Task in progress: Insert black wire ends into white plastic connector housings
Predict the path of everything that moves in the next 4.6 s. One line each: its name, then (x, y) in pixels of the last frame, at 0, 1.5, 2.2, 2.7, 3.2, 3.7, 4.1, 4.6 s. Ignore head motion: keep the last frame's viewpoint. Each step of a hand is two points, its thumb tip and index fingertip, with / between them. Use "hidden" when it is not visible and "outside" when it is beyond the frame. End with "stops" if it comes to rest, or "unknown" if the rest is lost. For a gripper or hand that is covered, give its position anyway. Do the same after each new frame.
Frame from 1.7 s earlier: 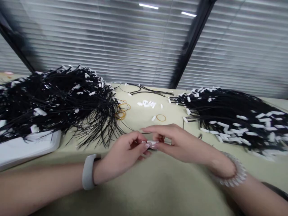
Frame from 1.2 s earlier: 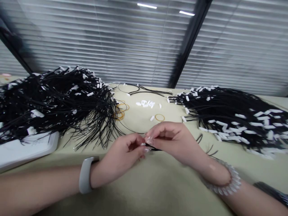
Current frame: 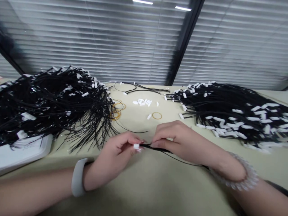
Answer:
white plastic connector housing: (136, 146) (135, 133) (134, 131) (134, 131) (135, 132) (138, 138) (139, 138) (135, 132)
black wire bundle with white end connector: (173, 154) (181, 161) (171, 160) (171, 162) (170, 165) (171, 175) (171, 175) (167, 155)
left hand: (140, 147)/(141, 149) (141, 139)/(138, 143) (138, 136)/(138, 141) (139, 137)/(138, 141) (140, 139)/(138, 145) (142, 143)/(139, 152) (144, 144)/(139, 153) (141, 138)/(138, 144)
right hand: (155, 143)/(154, 150) (173, 108)/(170, 107) (162, 124)/(168, 133) (161, 124)/(164, 131) (164, 128)/(161, 131) (151, 133)/(151, 135) (152, 133)/(149, 136) (152, 151)/(160, 156)

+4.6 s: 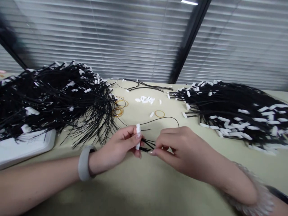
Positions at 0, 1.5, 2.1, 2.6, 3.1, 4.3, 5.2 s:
white plastic connector housing: (138, 130) (139, 130) (141, 132) (141, 134) (143, 137) (141, 132) (138, 128)
black wire bundle with white end connector: (171, 153) (180, 155) (170, 156) (168, 159) (168, 160) (178, 166) (163, 152)
left hand: (144, 135)/(142, 141) (147, 135)/(141, 143) (146, 138)/(144, 145) (148, 140)/(143, 147) (149, 144)/(143, 151) (147, 138)/(143, 144) (144, 133)/(142, 139)
right hand: (155, 149)/(163, 154) (209, 100)/(204, 95) (160, 130)/(159, 136) (155, 130)/(161, 139) (154, 131)/(162, 143) (171, 117)/(177, 103) (163, 142)/(164, 148)

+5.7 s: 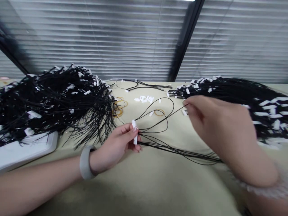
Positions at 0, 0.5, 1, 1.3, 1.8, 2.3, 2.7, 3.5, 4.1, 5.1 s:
white plastic connector housing: (134, 125) (135, 125) (139, 132) (140, 132) (140, 135) (138, 129) (137, 129) (137, 127) (141, 132) (141, 134)
black wire bundle with white end connector: (173, 148) (175, 149) (174, 162) (171, 162) (174, 167) (172, 160) (161, 150) (168, 144) (167, 153) (166, 156)
left hand: (141, 130)/(138, 134) (142, 130)/(140, 135) (145, 138)/(143, 144) (145, 138)/(144, 144) (147, 141)/(145, 148) (145, 134)/(142, 141) (144, 134)/(141, 141) (143, 132)/(141, 139) (146, 138)/(143, 145) (147, 141)/(143, 148)
right hand: (194, 109)/(189, 108) (215, 92)/(222, 74) (158, 128)/(162, 137) (156, 127)/(161, 137) (155, 132)/(153, 137) (163, 129)/(161, 132) (153, 146)/(159, 158) (203, 104)/(197, 99) (160, 129)/(163, 138) (157, 127)/(166, 139)

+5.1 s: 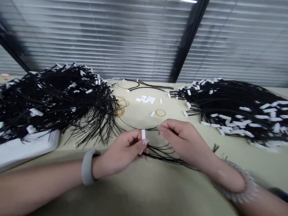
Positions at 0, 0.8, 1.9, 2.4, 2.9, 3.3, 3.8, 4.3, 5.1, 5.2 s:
white plastic connector housing: (144, 134) (143, 137) (141, 130) (136, 125) (133, 123) (131, 122) (143, 134) (144, 137) (144, 140) (144, 139)
black wire bundle with white end connector: (169, 156) (168, 158) (169, 148) (158, 134) (165, 129) (163, 128) (171, 155) (171, 160) (168, 164) (166, 164)
left hand: (150, 141)/(146, 148) (150, 144)/(145, 151) (147, 135)/(145, 143) (143, 129)/(142, 135) (141, 127)/(138, 133) (138, 125)/(137, 131) (150, 140)/(147, 147) (151, 143)/(148, 151) (151, 147)/(147, 154) (151, 145)/(148, 153)
right hand: (159, 128)/(169, 139) (157, 132)/(158, 142) (170, 131)/(182, 143) (164, 140)/(168, 146) (201, 108)/(195, 102) (217, 109)/(211, 88) (167, 131)/(166, 139) (162, 132)/(161, 137) (160, 141)/(158, 146) (158, 143)/(157, 147)

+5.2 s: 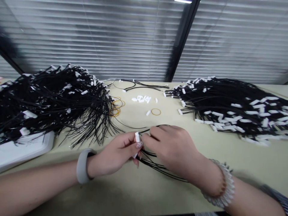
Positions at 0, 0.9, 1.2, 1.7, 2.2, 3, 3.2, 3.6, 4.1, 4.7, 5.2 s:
white plastic connector housing: (137, 137) (136, 138) (135, 133) (130, 126) (132, 127) (137, 135) (138, 137) (139, 140) (136, 132) (128, 124) (130, 130)
black wire bundle with white end connector: (159, 160) (158, 162) (156, 157) (152, 131) (157, 134) (157, 150) (158, 151) (157, 156) (157, 148) (151, 126) (153, 127)
left hand: (144, 143)/(141, 151) (144, 145)/(139, 152) (143, 137)/(138, 145) (137, 129)/(136, 137) (138, 131)/(136, 138) (144, 141)/(139, 149) (145, 143)/(140, 150) (146, 146)/(140, 155) (143, 137)/(140, 144) (135, 128)/(135, 133) (136, 134)/(137, 139)
right hand: (151, 140)/(150, 144) (148, 143)/(147, 144) (153, 136)/(148, 137) (154, 136)/(158, 143) (214, 90)/(218, 77) (152, 132)/(154, 138) (151, 131)/(154, 139) (150, 134)/(149, 139) (152, 129)/(150, 130) (153, 137)/(152, 141) (149, 139)/(152, 151)

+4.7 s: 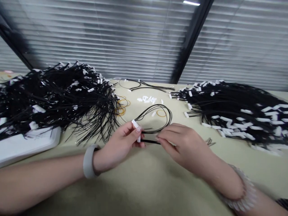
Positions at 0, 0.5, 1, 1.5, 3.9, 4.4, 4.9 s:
white plastic connector housing: (135, 124) (138, 130) (132, 129) (133, 130) (144, 140) (138, 127) (131, 122)
black wire bundle with white end connector: (159, 128) (161, 128) (164, 126) (173, 131) (188, 162) (172, 136) (160, 124)
left hand: (143, 128)/(142, 134) (144, 135)/(144, 140) (138, 132)/(141, 137) (140, 134)/(142, 138) (150, 145)/(148, 154) (145, 133)/(144, 140) (139, 125)/(138, 132)
right hand: (160, 139)/(158, 143) (156, 141)/(159, 153) (150, 142)/(150, 153) (153, 145)/(153, 150) unknown

